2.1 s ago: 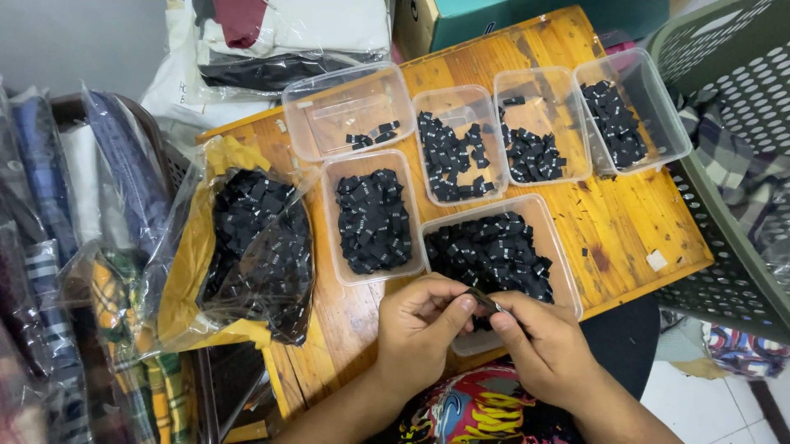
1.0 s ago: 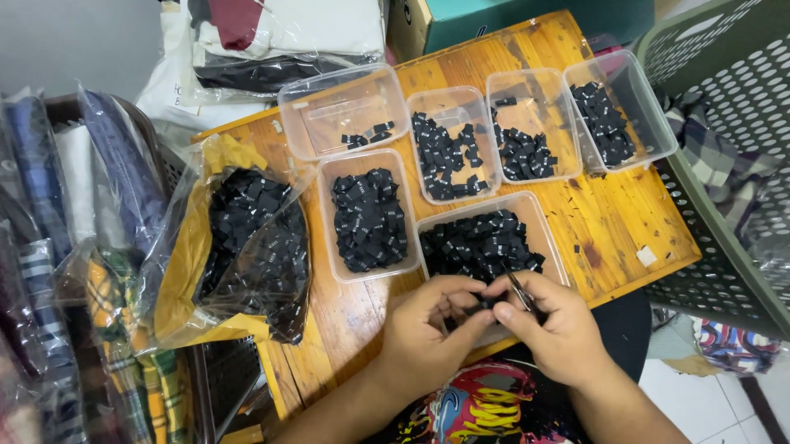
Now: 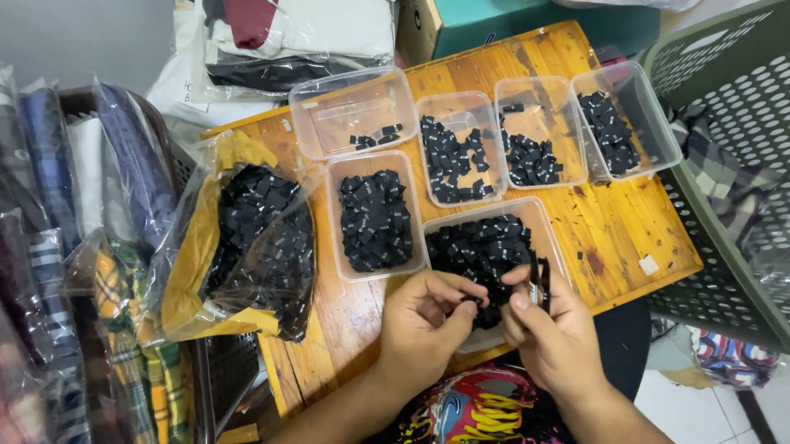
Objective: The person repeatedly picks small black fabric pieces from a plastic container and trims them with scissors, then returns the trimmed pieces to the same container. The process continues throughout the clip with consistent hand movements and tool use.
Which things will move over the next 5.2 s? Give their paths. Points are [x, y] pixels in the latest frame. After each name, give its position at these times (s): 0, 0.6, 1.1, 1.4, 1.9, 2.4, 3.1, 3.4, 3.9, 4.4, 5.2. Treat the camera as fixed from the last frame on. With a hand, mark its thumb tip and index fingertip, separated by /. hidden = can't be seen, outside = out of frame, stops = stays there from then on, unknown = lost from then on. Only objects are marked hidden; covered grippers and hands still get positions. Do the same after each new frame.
black thread snips: [539, 281] [535, 300] [536, 297] [537, 285] [507, 311] [502, 311] [503, 311] [503, 311] [506, 312] [515, 301] [530, 254]
small black fabric label: [473, 302] [488, 304] [491, 306] [487, 297] [475, 294] [476, 296] [479, 296] [478, 296] [479, 297] hidden hidden
left hand: [473, 303]/[460, 306] [495, 314]/[480, 264] [499, 317]/[493, 280] [490, 306]/[486, 295] [473, 297]/[475, 297] [470, 299]/[474, 294] [475, 301]/[476, 296] [474, 300]/[477, 297] [476, 302]/[478, 299] [479, 300]/[482, 290] [437, 279]/[440, 269]
right hand: [514, 296]/[505, 280] [502, 306]/[497, 302] [501, 301]/[499, 303] [525, 297]/[503, 277] [507, 319]/[489, 304] [498, 318]/[485, 309] [502, 318]/[490, 314] [500, 317]/[489, 313] [503, 316]/[494, 314] [526, 308]/[516, 310] [515, 267]/[521, 257]

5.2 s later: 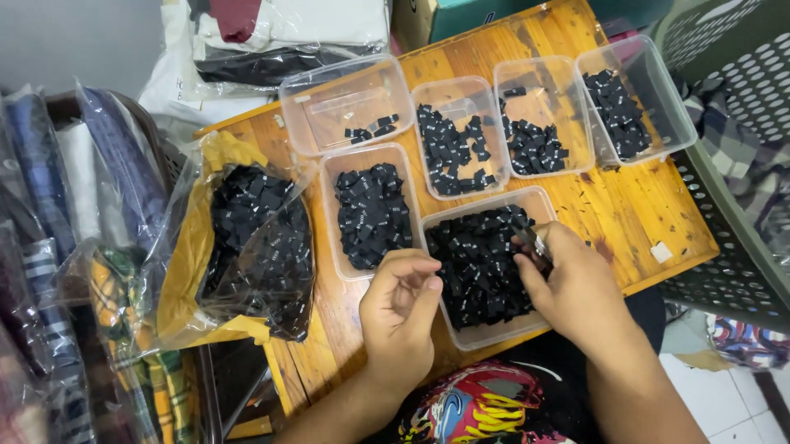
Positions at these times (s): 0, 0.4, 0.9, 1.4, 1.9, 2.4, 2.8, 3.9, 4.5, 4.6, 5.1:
black thread snips: [535, 248] [485, 254] [543, 264] [528, 282] [570, 276] [576, 277] [573, 283] [567, 313] [514, 303] [496, 296] [482, 303]
small black fabric label: hidden hidden [507, 263] [483, 283] [499, 296] [508, 302] [492, 295] [484, 297] [471, 288] stops
left hand: [435, 280]/[438, 270] [438, 281]/[438, 268] [460, 290]/[463, 276] [487, 299]/[490, 274] [478, 301]/[492, 303] [490, 316]/[505, 308] [492, 312]/[491, 288] [490, 313]/[492, 285] [463, 292]/[468, 291] stops
right hand: [520, 261]/[525, 250] [488, 277]/[498, 264] [511, 270]/[542, 280] [501, 291]/[525, 296] [525, 295]/[554, 300] [514, 303]/[557, 302] [504, 300]/[550, 305] [501, 300]/[544, 320] [530, 305]/[510, 321] [507, 312]/[490, 314] [494, 317]/[481, 319]

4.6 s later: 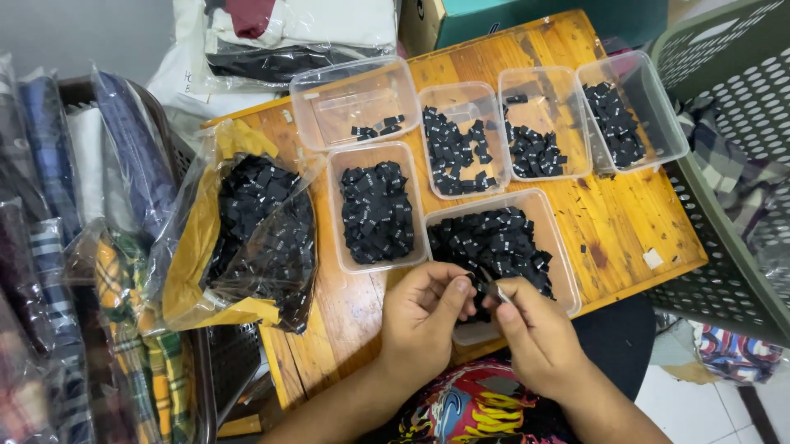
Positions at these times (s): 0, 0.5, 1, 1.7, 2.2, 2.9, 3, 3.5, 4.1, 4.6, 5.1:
black thread snips: [496, 290] [482, 296] [480, 295] [483, 288] [481, 285] [483, 290] [484, 290] [487, 295] stops

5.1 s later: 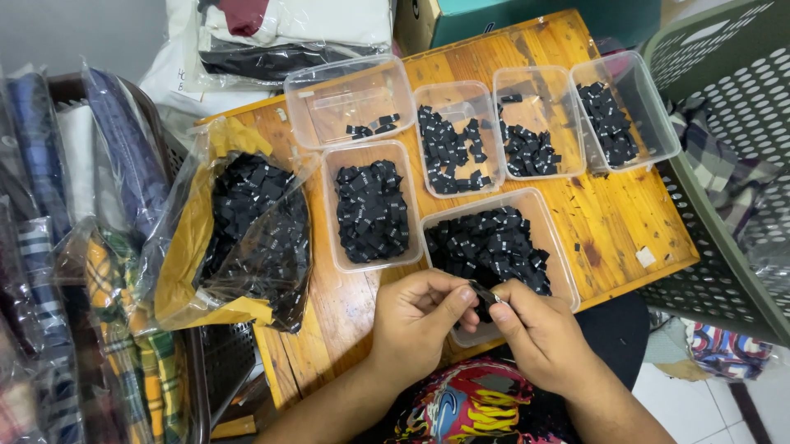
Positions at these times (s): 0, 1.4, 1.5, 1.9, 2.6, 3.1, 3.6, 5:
black thread snips: [486, 296] [527, 277] [531, 282] [535, 283] [493, 314] stops
small black fabric label: [474, 286] [473, 291] [482, 294] [492, 300] [478, 297] stops
left hand: [470, 292]/[471, 292] [480, 300]/[474, 269] [484, 306]/[480, 282] [487, 306]/[490, 289] [474, 302]/[473, 295] [474, 307]/[466, 303] stops
right hand: [496, 307]/[493, 315] [521, 290]/[507, 297] [508, 294]/[498, 290] [512, 299]/[502, 295] [502, 325]/[489, 343] [499, 330]/[484, 326] [495, 330]/[479, 325] [497, 328]/[484, 320]

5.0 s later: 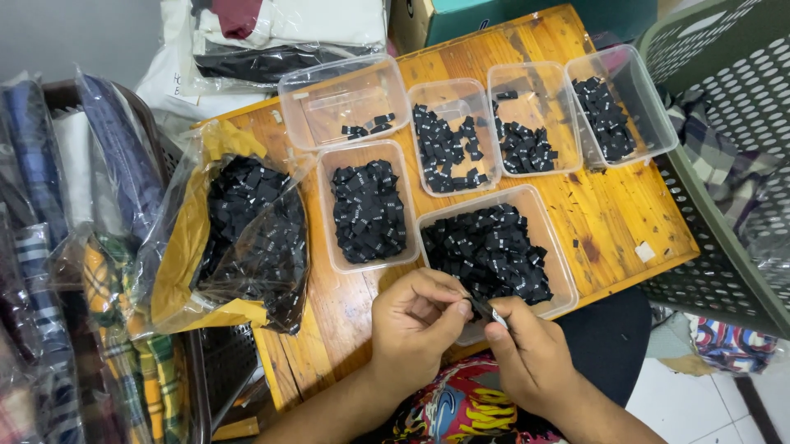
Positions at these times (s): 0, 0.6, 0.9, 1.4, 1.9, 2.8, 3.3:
black thread snips: [490, 312] [488, 314] [487, 310] [526, 302] [510, 278] [527, 295] [527, 297]
small black fabric label: [470, 301] [470, 303] [472, 303] [491, 307] [479, 292] [482, 307] [486, 310]
left hand: [466, 303]/[457, 305] [466, 306]/[458, 305] [468, 306]/[462, 306] [486, 306]/[495, 298] [477, 300]/[475, 290] [485, 317]/[480, 294] [489, 323]/[483, 292]
right hand: [493, 326]/[481, 318] [490, 327]/[479, 318] [497, 322]/[485, 319] [498, 305]/[496, 305] [490, 295]/[497, 312] [498, 303]/[493, 308] [496, 306]/[498, 315]

